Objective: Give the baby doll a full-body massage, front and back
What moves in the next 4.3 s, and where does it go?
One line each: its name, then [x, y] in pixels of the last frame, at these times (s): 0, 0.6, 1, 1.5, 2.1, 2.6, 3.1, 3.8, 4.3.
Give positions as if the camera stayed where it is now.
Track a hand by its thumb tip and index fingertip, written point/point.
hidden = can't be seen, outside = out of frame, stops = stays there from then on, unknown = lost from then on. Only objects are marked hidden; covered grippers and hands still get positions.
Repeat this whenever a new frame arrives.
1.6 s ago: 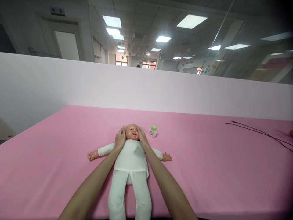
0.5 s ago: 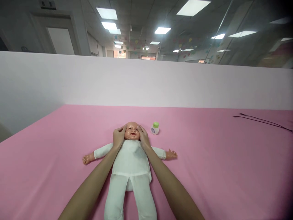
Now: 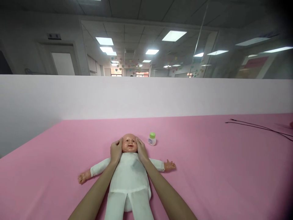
left hand: [123, 137]/[125, 146] [128, 151]/[123, 141] [124, 148]/[123, 142] [126, 149]/[123, 142] [124, 149]/[122, 142] [117, 153]/[119, 150] [86, 176]/[86, 175] [110, 155]/[110, 148] [113, 163]/[122, 162]
right hand: [137, 137]/[133, 138] [130, 151]/[135, 139] [135, 147]/[135, 140] [133, 148]/[135, 140] [135, 147]/[134, 141] [138, 148]/[136, 149] [167, 177]/[167, 169] [150, 145]/[149, 142] [144, 163]/[135, 160]

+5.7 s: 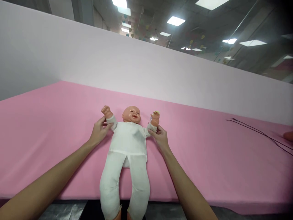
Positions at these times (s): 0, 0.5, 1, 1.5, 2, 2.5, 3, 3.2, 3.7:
left hand: [112, 123]/[112, 120] [110, 123]/[112, 121] [112, 128]/[121, 124] [106, 117]/[100, 112] [109, 119]/[107, 116] [115, 124]/[116, 116] [112, 122]/[113, 117] [117, 130]/[125, 130] [101, 115]/[89, 106]
right hand: [148, 129]/[149, 124] [148, 129]/[148, 125] [144, 135]/[142, 130] [157, 125]/[156, 124] [155, 125]/[159, 119] [146, 130]/[148, 123] [146, 131]/[147, 123] [142, 136]/[139, 131] [167, 123]/[166, 126]

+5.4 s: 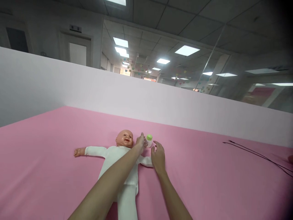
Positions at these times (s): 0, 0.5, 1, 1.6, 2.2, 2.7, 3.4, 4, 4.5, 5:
baby doll in white outfit: [118, 164] [118, 164] [118, 164] [120, 166] [121, 166] [118, 171] [121, 166] [119, 169] stops
right hand: [154, 147]/[153, 141] [145, 141]/[145, 134] [132, 151]/[136, 137] [139, 160]/[142, 154] [160, 160]/[163, 167] [143, 175]/[140, 172] [138, 140]/[135, 143] [140, 174]/[138, 171] [135, 146]/[137, 151] [137, 160]/[137, 156]

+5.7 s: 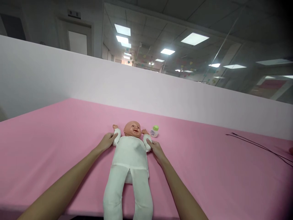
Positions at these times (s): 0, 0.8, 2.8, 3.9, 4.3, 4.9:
baby doll in white outfit: [130, 156] [130, 156] [131, 164] [128, 160] stops
left hand: [119, 133]/[114, 141] [102, 131]/[92, 124] unknown
right hand: [146, 139]/[145, 145] [162, 141]/[163, 141] [139, 153]/[143, 132] [135, 158]/[138, 145] [135, 146]/[134, 139] [131, 157]/[130, 142]

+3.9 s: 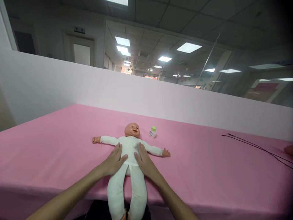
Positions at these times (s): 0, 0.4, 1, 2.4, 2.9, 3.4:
left hand: [127, 154]/[122, 145] [134, 145]/[129, 137] [137, 150]/[134, 141] unknown
right hand: [135, 153]/[138, 144] [135, 144]/[134, 138] [132, 153]/[130, 140] [156, 146]/[160, 142] [163, 152]/[166, 157] [165, 146]/[165, 149]

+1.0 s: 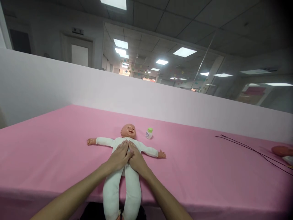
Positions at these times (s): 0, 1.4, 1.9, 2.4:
right hand: [127, 154]/[126, 141] [152, 146]/[155, 143] [158, 153]/[161, 158] [160, 147]/[160, 149]

